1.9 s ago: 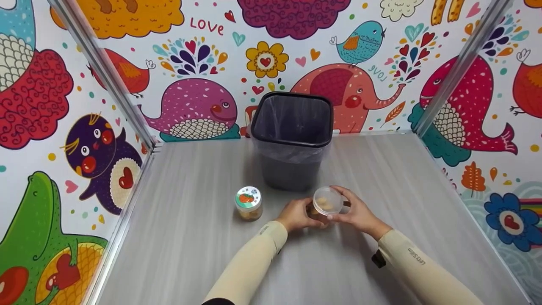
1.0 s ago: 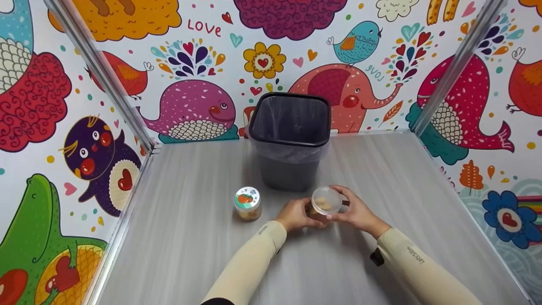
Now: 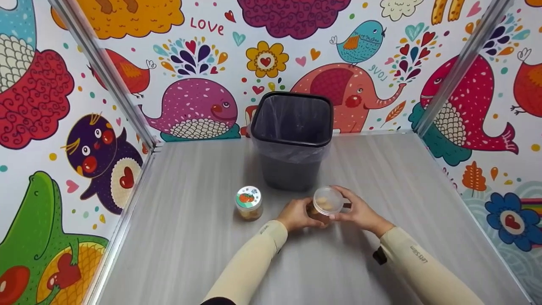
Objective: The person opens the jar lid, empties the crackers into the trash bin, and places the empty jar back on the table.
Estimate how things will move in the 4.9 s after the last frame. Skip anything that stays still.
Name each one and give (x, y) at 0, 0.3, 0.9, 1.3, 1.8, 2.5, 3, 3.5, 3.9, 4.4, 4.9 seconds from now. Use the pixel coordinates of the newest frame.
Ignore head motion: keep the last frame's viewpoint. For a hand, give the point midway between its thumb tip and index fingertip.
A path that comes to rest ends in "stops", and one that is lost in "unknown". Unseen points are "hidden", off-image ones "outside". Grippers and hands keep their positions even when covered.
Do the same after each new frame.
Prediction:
translucent round jar lid: (328, 200) (328, 200) (328, 200) (328, 200) (328, 200) (328, 200) (333, 195) (356, 186) (360, 198) (360, 203) (360, 205)
right hand: (330, 205) (331, 204) (330, 204) (330, 205) (330, 204) (330, 204) (335, 199) (357, 191) (362, 200) (361, 206) (361, 210)

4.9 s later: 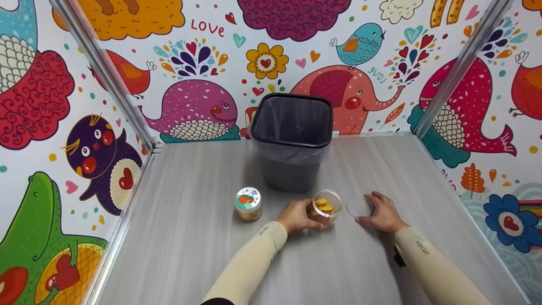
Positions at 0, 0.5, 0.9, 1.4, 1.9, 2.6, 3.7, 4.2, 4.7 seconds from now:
clear plastic jar of crackers: (324, 209) (323, 209) (324, 209) (324, 209) (324, 209) (324, 208) (315, 196) (275, 179) (244, 126)
left hand: (320, 218) (320, 219) (320, 218) (321, 219) (322, 219) (321, 219) (317, 209) (276, 189) (242, 136)
right hand: (361, 211) (363, 210) (358, 175) (331, 146) (322, 143) stops

